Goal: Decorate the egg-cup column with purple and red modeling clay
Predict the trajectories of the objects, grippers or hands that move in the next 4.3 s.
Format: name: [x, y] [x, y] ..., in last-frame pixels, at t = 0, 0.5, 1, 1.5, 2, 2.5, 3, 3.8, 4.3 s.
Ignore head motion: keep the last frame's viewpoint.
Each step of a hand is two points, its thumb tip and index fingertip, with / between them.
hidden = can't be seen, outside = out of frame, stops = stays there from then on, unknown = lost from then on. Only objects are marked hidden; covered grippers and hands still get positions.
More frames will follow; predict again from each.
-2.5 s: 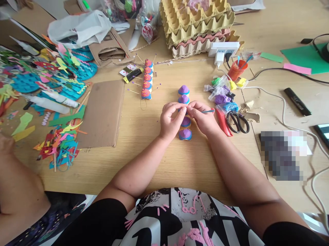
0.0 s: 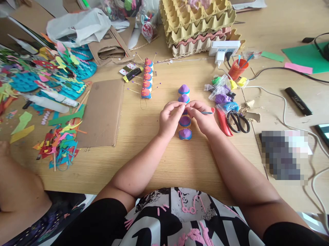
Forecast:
left hand: [184, 105]/[185, 106] [184, 105]/[185, 105] [185, 104]/[183, 105] [185, 105]/[186, 106] [187, 106]/[186, 106] [185, 106]/[186, 105] [186, 105]/[185, 107] [181, 127]/[182, 128] [184, 134]/[184, 134]
right hand: [186, 108]/[186, 110] [186, 107]/[187, 110] [187, 108]/[186, 110] [187, 107]/[187, 110] [187, 106]/[186, 110] [187, 106]/[186, 109] [186, 106]/[186, 111] [192, 102]/[191, 105] [190, 101]/[189, 105]

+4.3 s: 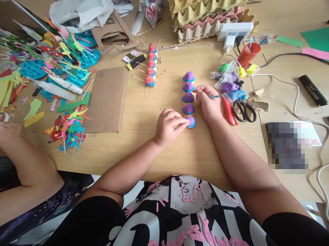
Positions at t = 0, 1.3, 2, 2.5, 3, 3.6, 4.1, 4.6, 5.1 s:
thin blue sculpting tool: [214, 97] [214, 96] [213, 96] [213, 96] [212, 99] [226, 107] [223, 112] [226, 112] [228, 113]
thin strip of red clay: [195, 92] [193, 92] [193, 92] [193, 92] [193, 94] [198, 99] [199, 108] [200, 110] [198, 107]
left hand: [188, 121]/[188, 122] [187, 120]/[187, 120] [188, 120]/[189, 117] [188, 125]/[191, 116] [180, 111]/[178, 103] [194, 105]/[195, 99] [198, 110]/[199, 105] [201, 112]/[198, 111] [196, 107]/[194, 108]
right hand: [195, 87]/[194, 93] [194, 85]/[194, 93] [193, 86]/[193, 93] [193, 86]/[193, 93] [193, 91]/[192, 94] [199, 102]/[200, 108] [200, 109]/[200, 109] [202, 108]/[202, 106] [206, 105]/[199, 104]

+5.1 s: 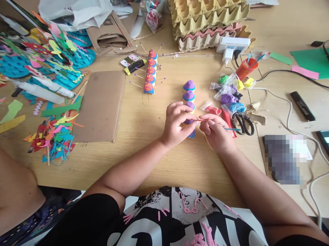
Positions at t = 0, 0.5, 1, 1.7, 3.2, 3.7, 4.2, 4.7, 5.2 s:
thin blue sculpting tool: [231, 129] [236, 126] [229, 129] [229, 129] [221, 127] [223, 129] [227, 129] stops
left hand: [198, 119]/[195, 120] [196, 119]/[194, 119] [197, 119]/[194, 120] [199, 121]/[195, 122] [195, 117]/[193, 118] [196, 118]/[194, 119] [199, 121]/[196, 118] [199, 121]/[198, 119] [202, 125]/[198, 123]
right hand: [208, 119]/[201, 118] [212, 118]/[205, 115] [204, 122]/[203, 118] [204, 120]/[204, 121] [197, 127]/[200, 118] [199, 123]/[200, 120] [204, 119]/[205, 122] [202, 121]/[203, 123] [202, 122]/[201, 125]

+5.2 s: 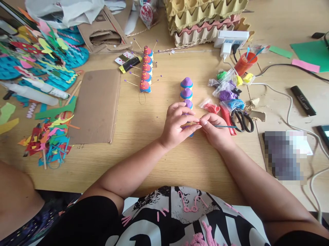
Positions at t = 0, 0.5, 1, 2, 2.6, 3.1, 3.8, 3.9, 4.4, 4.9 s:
left hand: [200, 124]/[196, 122] [197, 121]/[196, 121] [199, 122]/[198, 119] [198, 121]/[195, 121] [197, 121]/[194, 122] [198, 121]/[194, 121] [195, 119]/[198, 117] [198, 121]/[198, 117] stops

